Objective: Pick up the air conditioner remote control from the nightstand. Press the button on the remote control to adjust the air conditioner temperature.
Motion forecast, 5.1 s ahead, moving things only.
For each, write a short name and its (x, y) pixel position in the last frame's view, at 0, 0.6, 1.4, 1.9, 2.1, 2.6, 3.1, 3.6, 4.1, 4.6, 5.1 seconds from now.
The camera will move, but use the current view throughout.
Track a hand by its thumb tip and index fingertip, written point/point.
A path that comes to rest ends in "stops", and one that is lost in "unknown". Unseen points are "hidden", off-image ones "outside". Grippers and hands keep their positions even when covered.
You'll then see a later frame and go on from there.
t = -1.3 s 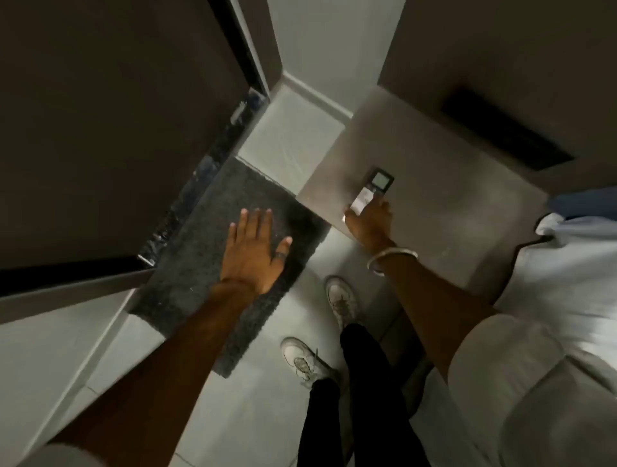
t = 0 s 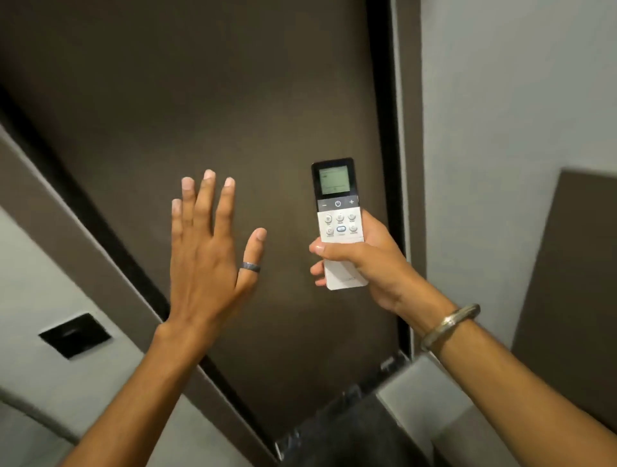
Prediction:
white and black air conditioner remote: (340, 223) (236, 75) (243, 45) (241, 38) (242, 36) (243, 39) (238, 31) (241, 28) (230, 29) (234, 23) (241, 37)
left hand: (253, 225)/(217, 175) (118, 75)/outside (120, 51)/outside (128, 49)/outside (129, 49)/outside (131, 49)/outside (128, 40)/outside (127, 34)/outside (122, 40)/outside (119, 34)/outside (118, 41)/outside
right hand: (313, 239)/(323, 223) (188, 51)/(199, 48) outside/(205, 20) outside/(208, 21) outside/(209, 20) outside/(208, 11) outside outside outside outside (223, 7)/(201, 20)

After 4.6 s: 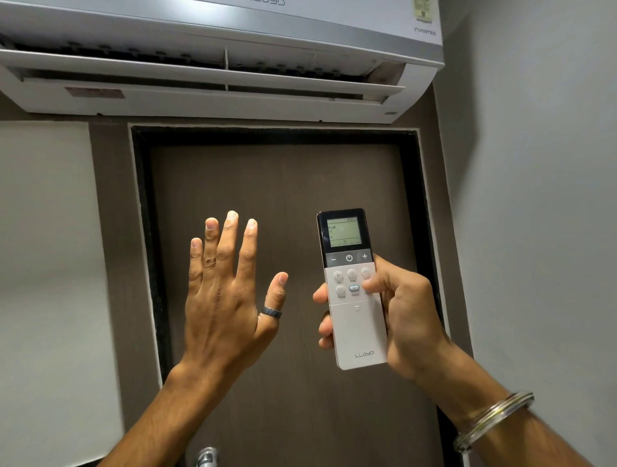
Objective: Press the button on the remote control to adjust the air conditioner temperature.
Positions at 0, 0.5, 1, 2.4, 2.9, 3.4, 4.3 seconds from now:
right hand: (358, 279)/(322, 272) (348, 282)/(329, 276) stops

